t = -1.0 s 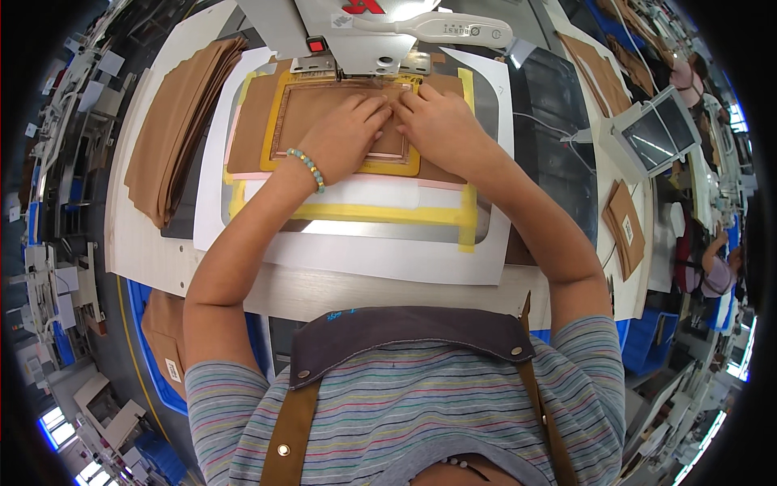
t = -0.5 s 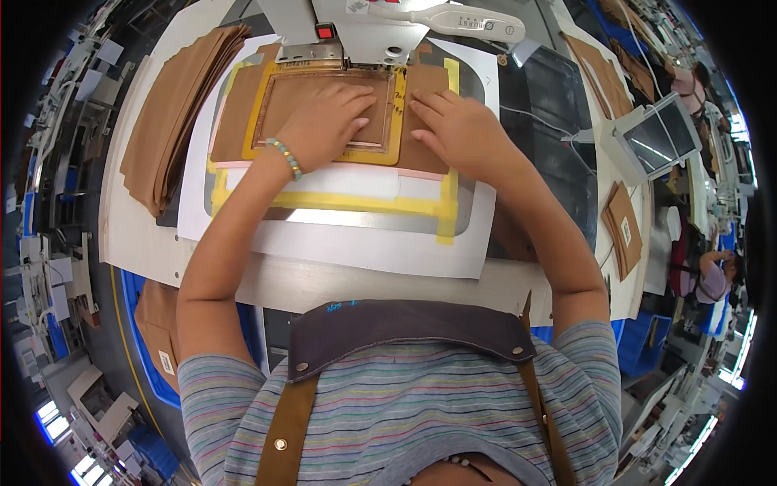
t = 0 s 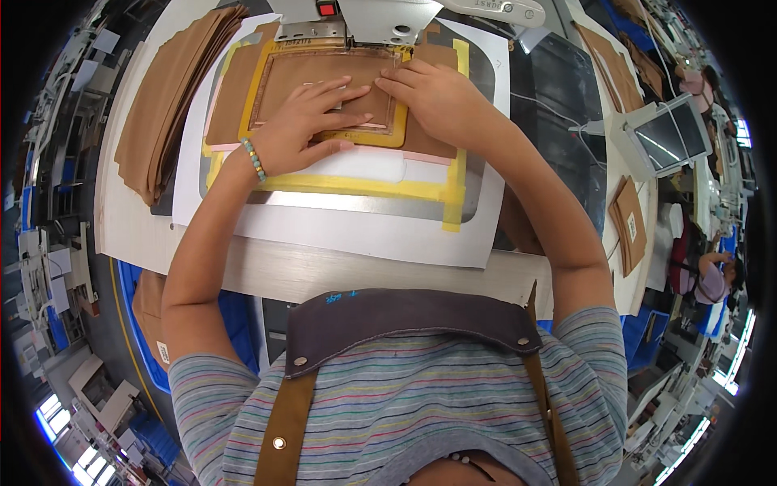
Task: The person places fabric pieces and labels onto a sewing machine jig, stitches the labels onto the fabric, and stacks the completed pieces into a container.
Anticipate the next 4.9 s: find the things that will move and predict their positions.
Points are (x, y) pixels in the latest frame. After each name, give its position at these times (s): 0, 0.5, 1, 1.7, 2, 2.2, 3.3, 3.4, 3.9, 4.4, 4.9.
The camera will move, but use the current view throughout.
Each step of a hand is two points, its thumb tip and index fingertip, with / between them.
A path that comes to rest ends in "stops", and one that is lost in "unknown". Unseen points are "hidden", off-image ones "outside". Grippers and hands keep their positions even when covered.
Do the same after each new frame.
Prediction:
brown fabric piece with labeled pocket: (333, 96) (335, 88) (341, 69) (349, 45) (363, 48) (365, 50) (440, 58) (455, 61) (442, 52) (228, 62) (144, 312)
yellow-framed sewing jig with white sheet: (335, 149) (337, 142) (339, 121) (341, 79) (348, 79) (347, 85) (424, 96) (442, 97) (445, 94) (435, 90) (435, 90)
left hand: (347, 145)/(365, 118) (347, 133)/(368, 114) (355, 110)/(376, 100) (362, 73)/(378, 61) (328, 61)/(341, 49) (269, 50)/(274, 34) (324, 49)/(316, 45) (335, 50)/(324, 47) (332, 47)/(320, 38) (124, 71)/(117, 74) (139, 368)/(139, 368)
right hand: (408, 100)/(381, 78) (398, 142)/(376, 122) (397, 130)/(380, 113) (438, 111)/(416, 92) (466, 110)/(447, 94) (460, 115)/(442, 97) (434, 117)/(427, 102) (436, 118)/(430, 107) (435, 119)/(435, 114) (434, 102)/(438, 102) (438, 98)/(437, 93)

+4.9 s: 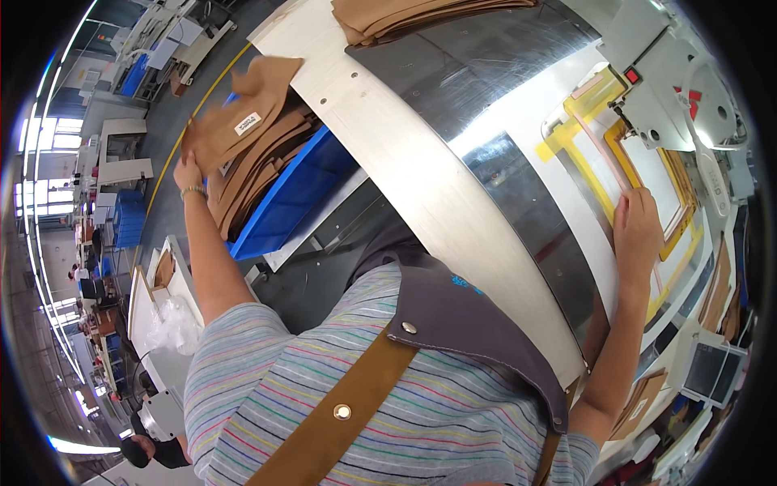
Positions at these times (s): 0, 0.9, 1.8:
brown fabric piece with labeled pocket: (240, 117) (286, 134) (286, 134)
left hand: (191, 149)/(189, 150) (492, 57)/(501, 56) (596, 176)/(612, 168)

